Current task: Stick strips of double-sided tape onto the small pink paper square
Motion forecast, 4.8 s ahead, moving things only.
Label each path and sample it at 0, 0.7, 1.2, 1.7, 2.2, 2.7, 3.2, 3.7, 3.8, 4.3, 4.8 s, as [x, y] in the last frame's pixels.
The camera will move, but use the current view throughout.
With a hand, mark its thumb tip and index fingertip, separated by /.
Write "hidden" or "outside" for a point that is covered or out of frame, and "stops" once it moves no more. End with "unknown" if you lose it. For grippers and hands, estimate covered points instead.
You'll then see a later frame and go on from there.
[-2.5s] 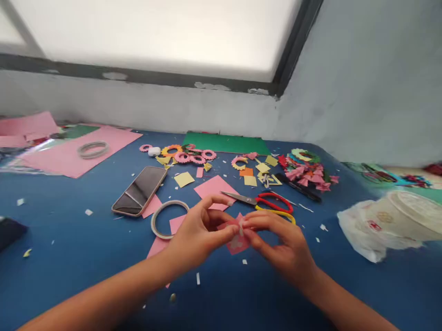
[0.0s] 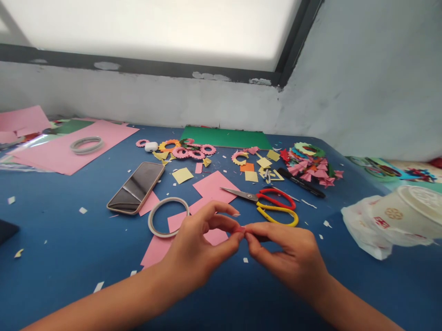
left hand: [244, 235]/[234, 215] [247, 228]/[229, 216] [248, 234]/[234, 225] [252, 230]/[233, 223] [248, 227]/[232, 220] [248, 228]/[230, 226] [249, 228]/[231, 226] [247, 226]/[228, 225] [244, 224]/[227, 222] [246, 229]/[229, 229] [247, 226]/[226, 227]
right hand: [250, 236]/[239, 237] [252, 232]/[244, 236] [252, 231]/[248, 239] [255, 232]/[252, 238] [256, 230]/[252, 236] [250, 228]/[247, 234] [255, 227]/[254, 237] [256, 225]/[255, 236] [257, 223]/[250, 227] [253, 226]/[250, 231] [257, 221]/[255, 229]

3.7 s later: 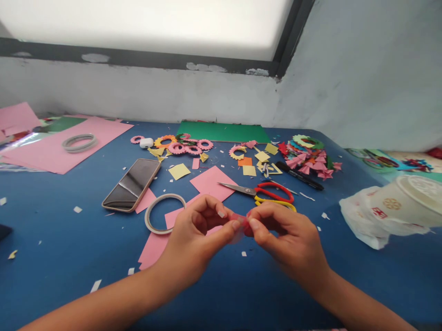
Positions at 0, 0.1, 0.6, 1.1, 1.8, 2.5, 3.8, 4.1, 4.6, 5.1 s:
left hand: [243, 221]/[223, 221] [240, 219]/[222, 218] [242, 224]/[225, 224] [243, 221]/[221, 223] [242, 219]/[220, 222] [239, 218]/[217, 221] [234, 212]/[220, 207] stops
right hand: [252, 220]/[251, 230] [253, 218]/[246, 222] [249, 221]/[246, 226] [253, 215]/[252, 224] [255, 213]/[253, 222] [259, 209]/[257, 219] [241, 210]/[232, 210] [250, 200]/[241, 192] [243, 214]/[233, 199] [251, 205]/[247, 184]

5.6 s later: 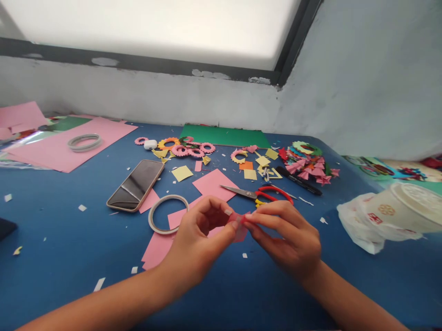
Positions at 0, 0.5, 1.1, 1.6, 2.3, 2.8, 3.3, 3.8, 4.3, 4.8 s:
small pink paper square with tape strips: [240, 228] [242, 236] [244, 232] [243, 233] [229, 244] [224, 248] stops
left hand: [241, 221]/[230, 218] [242, 221]/[231, 206] [239, 229]/[235, 208] [245, 228]/[232, 207] [225, 228]/[240, 231] [228, 224]/[239, 223] [226, 218]/[236, 218] [245, 226]/[241, 210] [238, 213]/[230, 204] [240, 224]/[243, 219]
right hand: [249, 223]/[247, 222] [248, 224]/[246, 225] [248, 230]/[244, 228] [253, 222]/[250, 226] [262, 202]/[259, 218] [246, 216]/[246, 214] [275, 180]/[270, 176] [270, 201]/[269, 235] [256, 236]/[256, 261] [244, 215]/[238, 216]

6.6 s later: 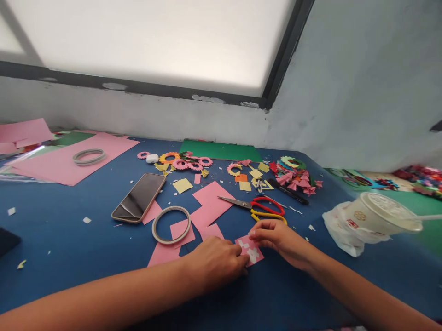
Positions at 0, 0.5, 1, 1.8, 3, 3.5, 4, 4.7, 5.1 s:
small pink paper square with tape strips: [249, 250] [249, 240] [249, 240] [249, 240] [249, 240] [250, 240] [246, 243] [245, 241] [243, 240]
left hand: [244, 272]/[243, 264] [246, 234]/[242, 236] [251, 229]/[253, 236] [241, 225]/[244, 225] [254, 232]/[255, 232] [241, 241]/[233, 237] [237, 264]/[242, 247] [241, 261]/[235, 247] [240, 260]/[235, 241]
right hand: [250, 235]/[254, 237] [251, 234]/[245, 239] [251, 226]/[248, 222] [259, 235]/[242, 222] [258, 226]/[255, 231] [256, 234]/[248, 226] [251, 262]/[241, 227] [237, 230]/[238, 235] [236, 229]/[235, 235]

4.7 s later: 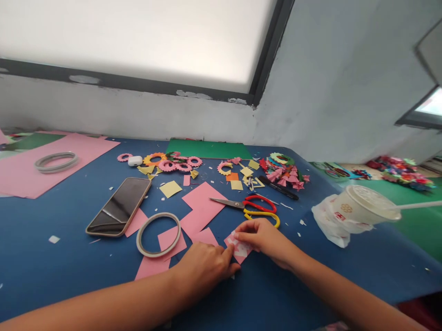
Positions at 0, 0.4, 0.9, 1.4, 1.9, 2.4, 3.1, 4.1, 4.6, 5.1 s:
left hand: [235, 268]/[228, 253] [235, 267]/[229, 246] [235, 267]/[230, 244] [236, 267]/[231, 243] [235, 267]/[229, 245] [236, 267]/[231, 242] [230, 227]/[235, 223] [191, 201]/[193, 204] [186, 202]/[183, 196] [213, 243]/[224, 218]
right hand: [230, 235]/[231, 239] [229, 234]/[228, 240] [230, 234]/[231, 240] [232, 235]/[232, 240] [232, 235]/[232, 242] [231, 235]/[239, 232] [237, 211]/[241, 216] unknown

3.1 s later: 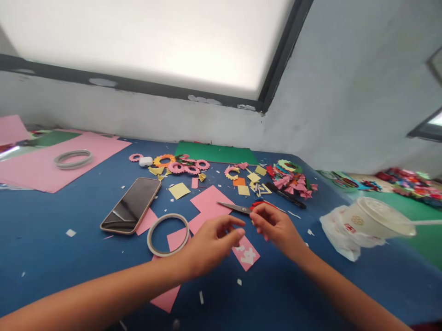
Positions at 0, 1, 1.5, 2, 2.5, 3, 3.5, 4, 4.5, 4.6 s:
roll of double-sided tape: [168, 235] [168, 235] [168, 235] [168, 235] [168, 235] [173, 237] [200, 241] [210, 232] [209, 226] [209, 222]
scissors with red and yellow handles: [251, 211] [251, 211] [251, 211] [251, 211] [251, 211] [251, 211] [251, 211] [252, 212] [252, 202] [255, 201]
left hand: [240, 230]/[244, 227] [203, 202]/[204, 205] [199, 203]/[195, 197] [228, 245]/[238, 222] [198, 218]/[223, 192] [179, 268]/[189, 216] [217, 251]/[224, 229] [216, 228]/[221, 221] [216, 216]/[213, 214] [212, 211]/[213, 209]

